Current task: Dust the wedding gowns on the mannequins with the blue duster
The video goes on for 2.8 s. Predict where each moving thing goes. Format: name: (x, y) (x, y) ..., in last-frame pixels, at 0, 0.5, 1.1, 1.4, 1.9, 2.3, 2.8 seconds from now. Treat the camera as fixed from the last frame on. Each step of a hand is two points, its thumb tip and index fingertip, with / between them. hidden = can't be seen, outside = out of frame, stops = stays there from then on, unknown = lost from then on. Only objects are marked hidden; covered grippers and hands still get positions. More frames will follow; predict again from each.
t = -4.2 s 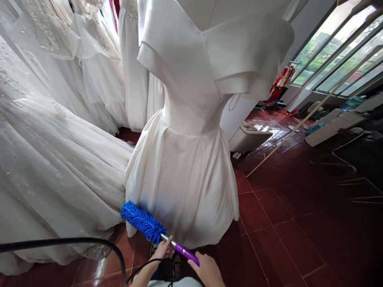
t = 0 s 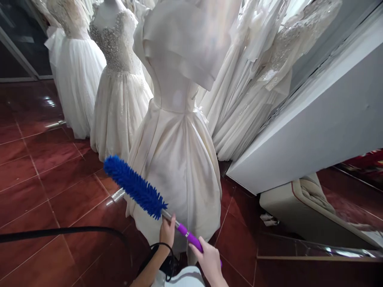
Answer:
blue duster with purple handle: (159, 209) (173, 189) (184, 197) (192, 181) (188, 224) (203, 169) (217, 214)
left hand: (174, 215)/(172, 214) (186, 198)/(186, 201) (197, 199)/(200, 202) (205, 181)/(207, 188) unknown
right hand: (193, 243)/(197, 242) (198, 225)/(198, 229) (223, 224)/(225, 225) (227, 207)/(228, 208) (223, 228)/(223, 228) (237, 190)/(236, 192) (245, 205)/(244, 204)

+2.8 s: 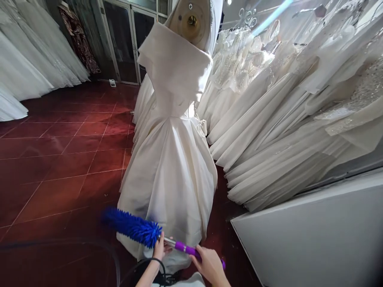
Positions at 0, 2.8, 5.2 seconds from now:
blue duster with purple handle: (156, 236) (205, 215) (208, 146)
left hand: (164, 227)/(167, 237) (214, 205)/(215, 214) (214, 150)/(214, 153)
right hand: (192, 256)/(195, 256) (241, 221)/(237, 222) unknown

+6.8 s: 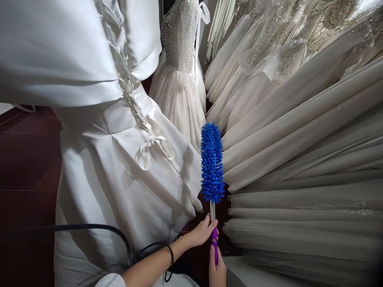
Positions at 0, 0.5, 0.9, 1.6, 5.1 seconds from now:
blue duster with purple handle: (212, 194) (174, 238) (181, 215) outside (2, 211)
left hand: (215, 219)/(216, 223) (172, 257)/(167, 267) (160, 256)/(167, 259) outside outside
right hand: (211, 247)/(208, 243) (158, 275)/outside (145, 282)/(144, 271) outside outside

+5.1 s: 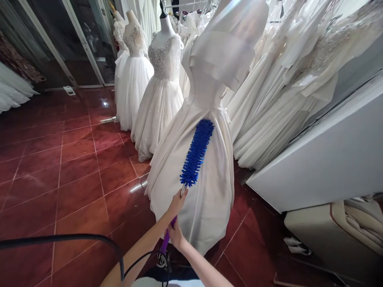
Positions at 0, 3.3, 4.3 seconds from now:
blue duster with purple handle: (187, 182) (152, 138) (158, 127)
left hand: (187, 191)/(188, 195) (158, 140)/(156, 143) (160, 131)/(156, 133)
right hand: (168, 219)/(168, 219) (151, 140)/(150, 147) (155, 128)/(152, 134)

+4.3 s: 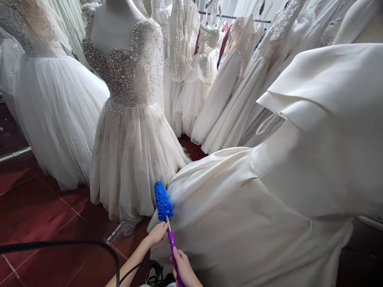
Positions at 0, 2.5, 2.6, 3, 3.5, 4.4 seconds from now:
blue duster with purple handle: (167, 218) (173, 148) (173, 135) (166, 151) (180, 144) (119, 188)
left hand: (172, 221)/(167, 229) (172, 151)/(175, 156) (169, 141)/(172, 145) (167, 155)/(166, 160) (174, 151)/(174, 156) (140, 183)/(137, 186)
right hand: (172, 240)/(170, 256) (164, 165)/(163, 167) (163, 157)/(163, 158) (158, 167)/(156, 170) (160, 166)/(163, 167) (156, 191)/(153, 191)

